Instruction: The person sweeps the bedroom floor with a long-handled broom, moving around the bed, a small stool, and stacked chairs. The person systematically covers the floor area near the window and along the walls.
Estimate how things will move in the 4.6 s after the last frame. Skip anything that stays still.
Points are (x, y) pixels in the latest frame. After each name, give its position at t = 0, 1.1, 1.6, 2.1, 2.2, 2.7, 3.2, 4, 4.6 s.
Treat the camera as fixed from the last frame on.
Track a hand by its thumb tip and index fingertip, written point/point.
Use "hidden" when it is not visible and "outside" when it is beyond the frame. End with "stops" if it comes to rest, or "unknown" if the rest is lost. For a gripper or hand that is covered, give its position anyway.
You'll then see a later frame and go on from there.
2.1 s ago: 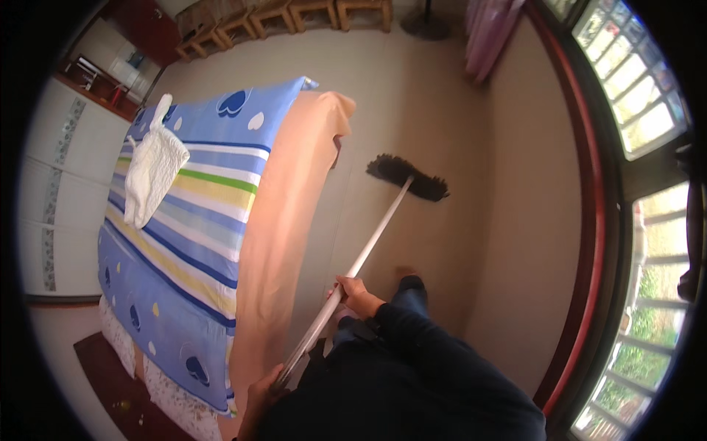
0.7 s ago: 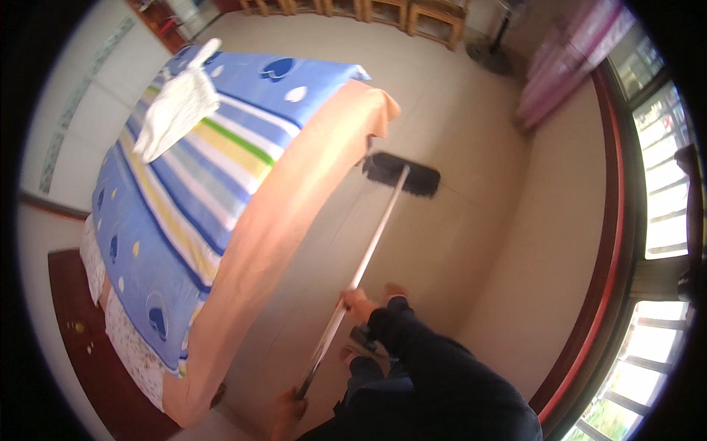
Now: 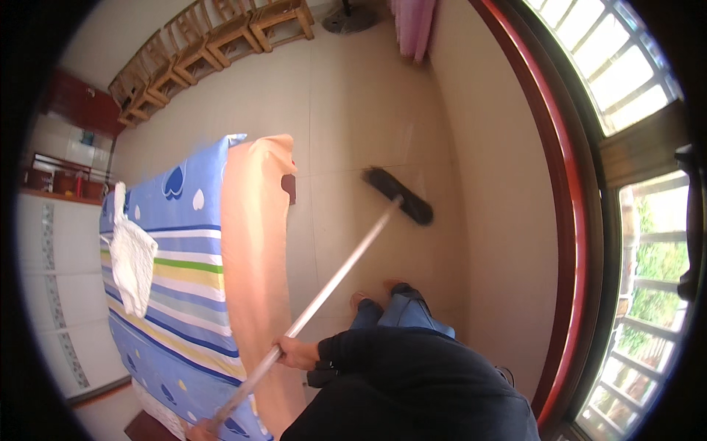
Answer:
long-handled broom with black bristles: (336, 280) (323, 136) (245, 105) (325, 66) (318, 62) (270, 45) (320, 46) (298, 35) outside
left hand: (217, 424)/(211, 420) (153, 167)/(156, 164) (115, 210)/(114, 209) (197, 83)/(198, 81) (185, 70)/(187, 67) (127, 64)/(127, 59) (198, 60)/(199, 59) (180, 57)/(179, 55) (239, 7)/(239, 6)
right hand: (273, 337)/(273, 339) (286, 152)/(285, 157) (219, 139)/(218, 143) (311, 91)/(307, 96) (298, 89)/(295, 94) (231, 72)/(229, 77) (308, 76)/(307, 79) (289, 63)/(288, 67) (314, 24)/(314, 27)

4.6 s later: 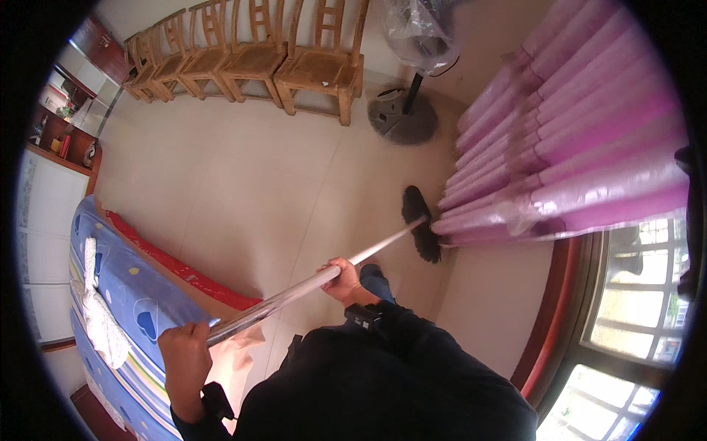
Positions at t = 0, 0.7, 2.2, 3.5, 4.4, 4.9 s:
long-handled broom with black bristles: (356, 260) (408, 150) (306, 320) (344, 391) outside (344, 395)
left hand: (197, 337)/(198, 339) (292, 243)/(297, 242) outside outside outside outside
right hand: (330, 260)/(329, 263) (384, 158)/(384, 162) (298, 331)/(303, 334) (329, 365)/(337, 367) (373, 421)/(377, 420) (313, 356)/(323, 361)

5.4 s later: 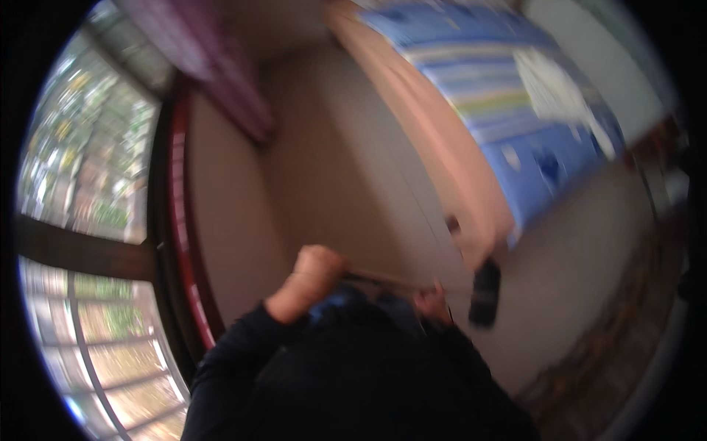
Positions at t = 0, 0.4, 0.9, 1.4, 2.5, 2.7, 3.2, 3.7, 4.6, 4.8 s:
long-handled broom with black bristles: (407, 287) (370, 222) (303, 160) (392, 230) (374, 272) (371, 280) (443, 326) (489, 330) (499, 319) (530, 305)
left hand: (328, 273)/(335, 271) (256, 164)/(267, 163) (147, 107)/(155, 97) (275, 147)/(285, 142) (328, 100)/(341, 97) (324, 131)/(332, 128) (351, 278)/(357, 270) (369, 347)/(374, 338) (417, 392)/(411, 380) (483, 361)/(483, 348)
right hand: (416, 294)/(418, 286) (371, 230)/(371, 232) (266, 140)/(260, 146) (362, 219)/(369, 219) (366, 231)/(360, 233) (345, 248)/(347, 247) (413, 314)/(416, 312) (458, 323)/(457, 325) (475, 324)/(472, 325) (523, 295)/(519, 298)

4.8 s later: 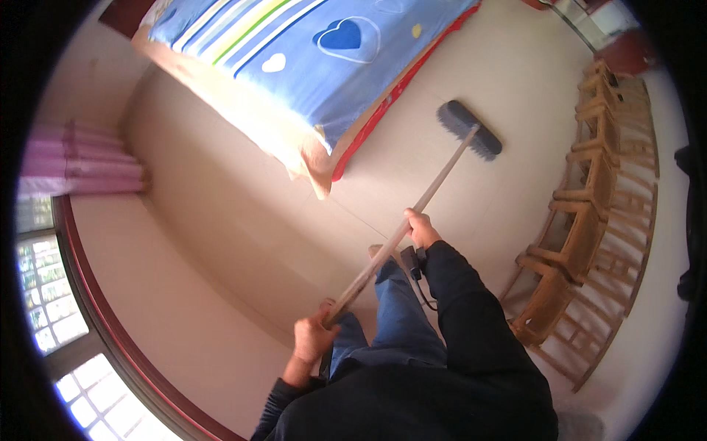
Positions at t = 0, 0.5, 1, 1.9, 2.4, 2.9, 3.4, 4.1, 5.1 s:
long-handled broom with black bristles: (407, 225) (324, 312) (309, 323) (374, 268) (367, 307) (504, 188) (482, 254) (449, 339) (544, 187)
left hand: (336, 327)/(329, 312) (231, 439)/(228, 436) outside (263, 407)/(254, 399) (269, 432)/(259, 424) (470, 276)/(458, 272) (368, 420)/(355, 415) outside (524, 283)/(516, 275)
right hand: (407, 210)/(405, 215) (292, 336)/(296, 341) (290, 347)/(293, 349) (326, 301)/(330, 304) (325, 326)/(323, 329) (484, 191)/(480, 195) (441, 282)/(432, 285) (409, 352)/(407, 352) (522, 198)/(522, 197)

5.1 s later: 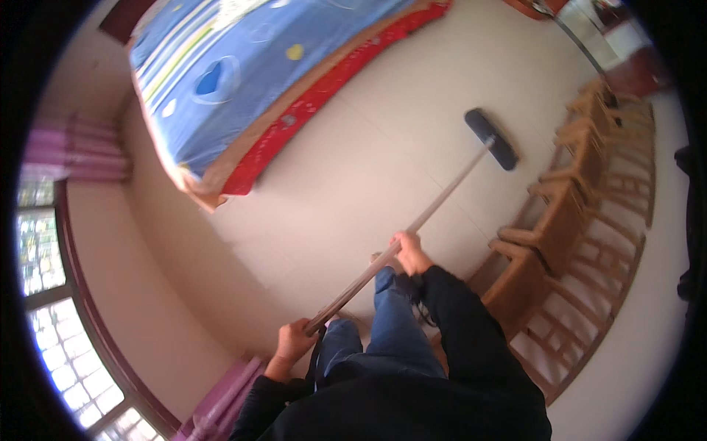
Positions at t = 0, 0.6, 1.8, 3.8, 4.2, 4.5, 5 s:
long-handled broom with black bristles: (413, 229) (220, 342) (390, 84) (448, 16) (408, 65) (321, 80) (404, 59)
left hand: (318, 335)/(313, 323) outside (321, 142)/(319, 139) (395, 18)/(394, 18) (258, 115)/(257, 113) (124, 137)/(119, 135) (274, 87)/(271, 88)
right hand: (395, 237)/(395, 236) (216, 357)/(218, 358) (396, 94)/(398, 97) (447, 29)/(446, 30) (356, 74)/(357, 75) (256, 92)/(254, 95) (369, 73)/(370, 74)

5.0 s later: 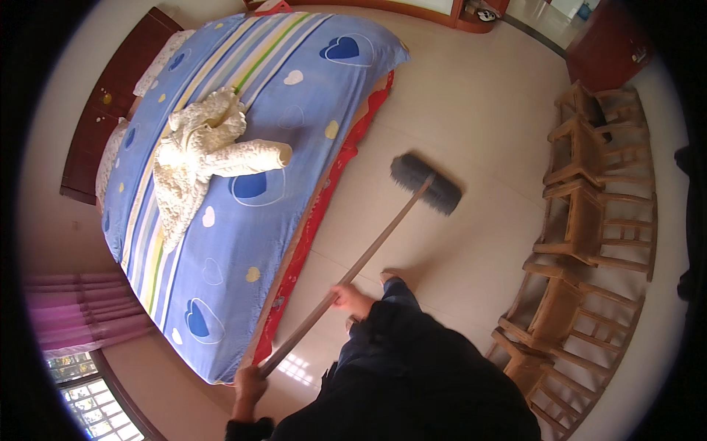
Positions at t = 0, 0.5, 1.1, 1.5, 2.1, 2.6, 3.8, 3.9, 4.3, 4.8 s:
long-handled broom with black bristles: (358, 267) (391, 260) (336, 402) (426, 341) (462, 287) (375, 422) (468, 297) (460, 321) (393, 417) (429, 404)
left hand: (263, 380)/(261, 377) (302, 377)/(297, 374) outside (347, 440)/(338, 439) (398, 423)/(392, 423) outside (410, 406)/(408, 404) (396, 432)/(395, 429) outside outside
right hand: (329, 299)/(330, 297) (360, 294)/(358, 291) (299, 413)/(303, 412) (402, 370)/(401, 365) (429, 327)/(431, 328) outside (452, 312)/(454, 309) (437, 344)/(440, 340) outside (402, 430)/(401, 428)

